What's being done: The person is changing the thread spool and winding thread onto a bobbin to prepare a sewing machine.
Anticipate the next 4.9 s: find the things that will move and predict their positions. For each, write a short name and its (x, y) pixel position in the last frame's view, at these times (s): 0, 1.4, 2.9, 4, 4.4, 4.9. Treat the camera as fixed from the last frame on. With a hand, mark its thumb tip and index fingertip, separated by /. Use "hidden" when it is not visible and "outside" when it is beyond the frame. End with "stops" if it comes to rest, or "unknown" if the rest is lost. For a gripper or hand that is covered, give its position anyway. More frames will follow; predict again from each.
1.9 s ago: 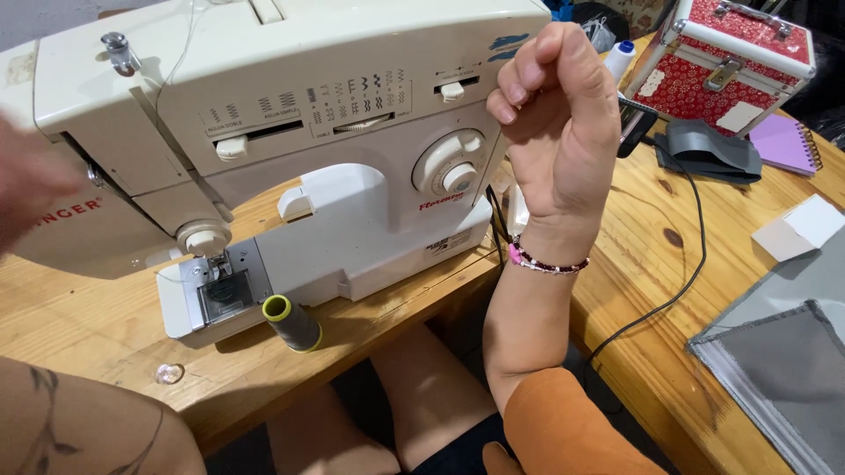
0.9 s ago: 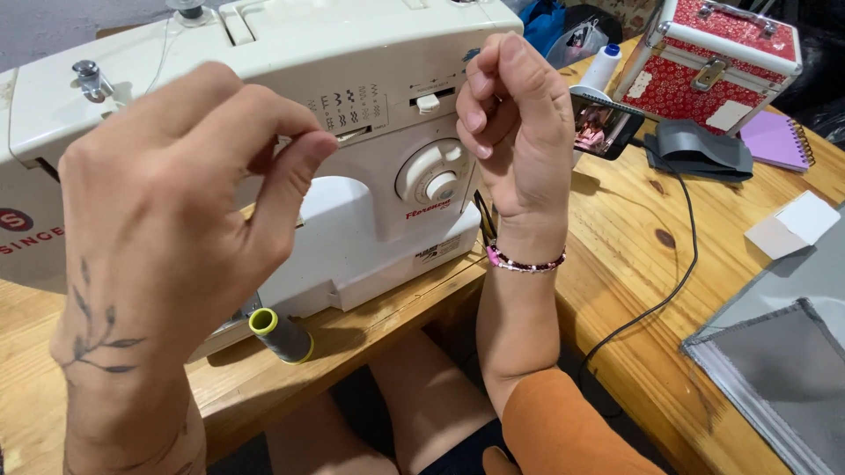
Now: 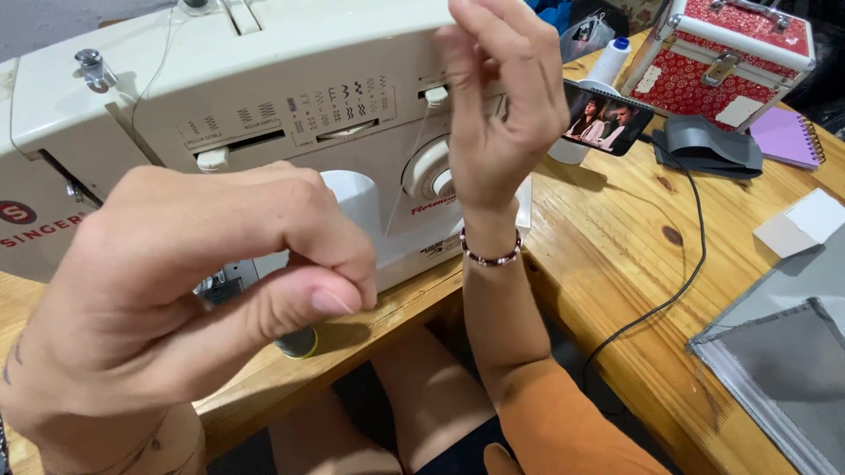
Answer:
thin gray thread: (400, 191) (333, 105) (331, 90) (363, 20) (374, 20) (380, 51)
left hand: (320, 250)/(284, 245) outside/(83, 170) outside/(104, 197) (157, 19)/(229, 101) (179, 22)/(231, 99) (197, 60)/(261, 119)
right hand: (455, 36)/(460, 13) (547, 18)/(553, 21) (557, 14)/(562, 7) (554, 5)/outside (546, 3)/outside (533, 8)/outside

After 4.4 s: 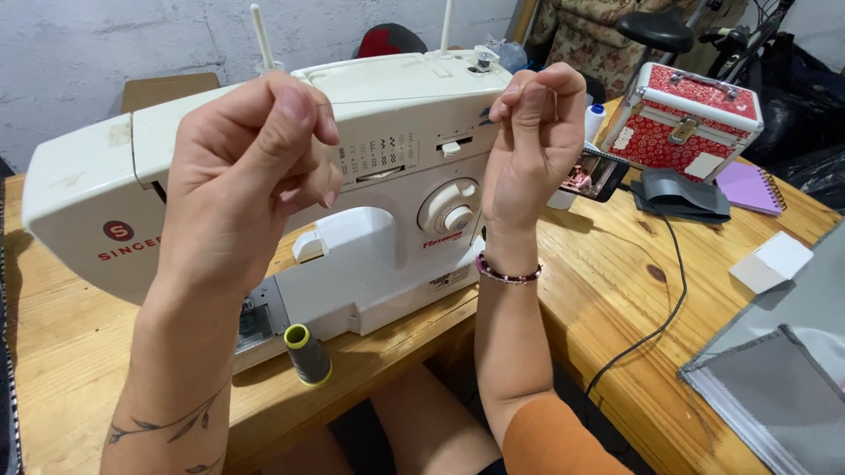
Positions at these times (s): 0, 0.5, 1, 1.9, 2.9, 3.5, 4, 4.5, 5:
thin gray thread: (416, 96) (420, 117) (420, 119) (439, 147) (448, 141) stops
left hand: (301, 98)/(319, 148) (317, 122)/(342, 161) (318, 116)/(342, 159) (387, 171)/(385, 213) stops

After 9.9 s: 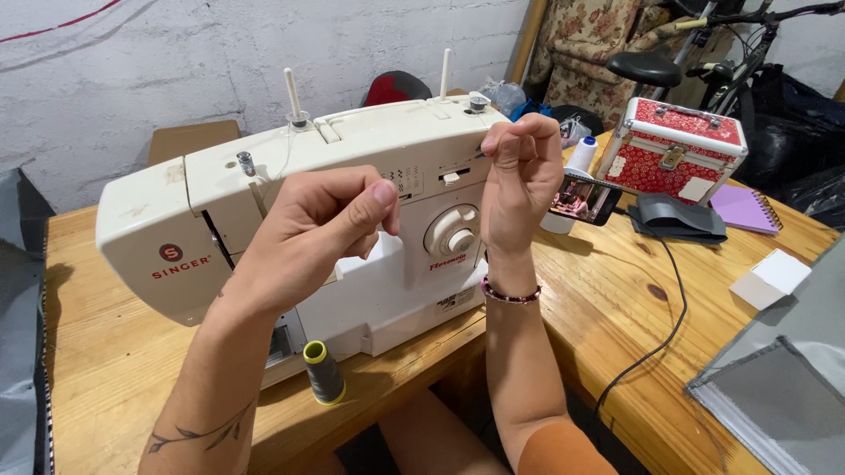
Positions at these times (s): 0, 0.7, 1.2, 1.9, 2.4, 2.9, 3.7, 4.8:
left hand: (389, 184)/(389, 239) (387, 188)/(387, 238) (389, 188)/(387, 239) (390, 188)/(388, 239) (390, 188)/(388, 240) (388, 190)/(386, 241) (388, 190)/(386, 241) (366, 186)/(369, 233)

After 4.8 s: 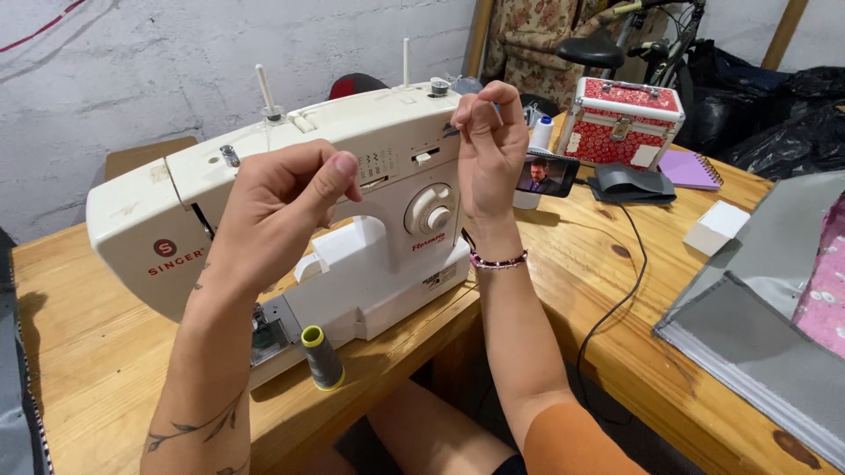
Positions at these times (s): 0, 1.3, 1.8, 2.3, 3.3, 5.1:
thin gray thread: (409, 141) (423, 152) (420, 152) (419, 153) (416, 152) hidden
left hand: (350, 158)/(355, 204) (385, 178)/(378, 219) (382, 178)/(376, 217) (383, 179)/(377, 219) (381, 179)/(378, 211) outside
right hand: (481, 107)/(481, 98) (475, 110)/(475, 103) (471, 110)/(471, 106) stops

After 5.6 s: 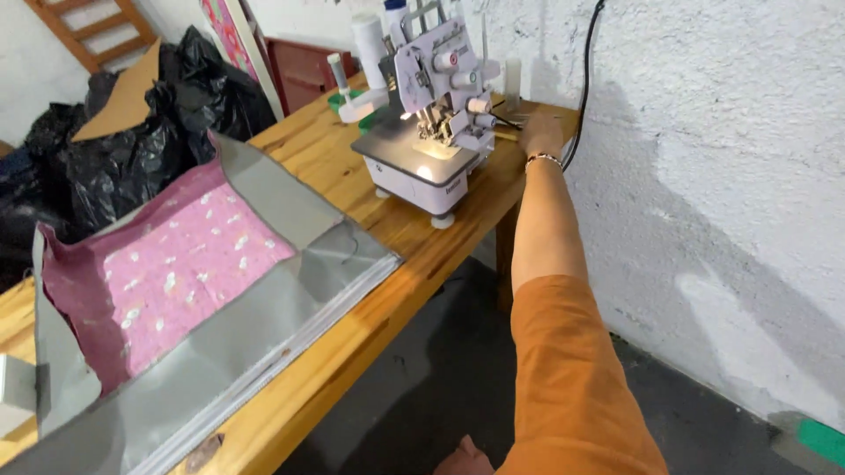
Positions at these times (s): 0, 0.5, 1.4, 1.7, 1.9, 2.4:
metal scissors: (512, 113) (529, 111) (115, 317) outside hidden hidden
right hand: (529, 131)/(529, 132) (555, 124)/(548, 128) (328, 271)/(325, 278) outside unknown

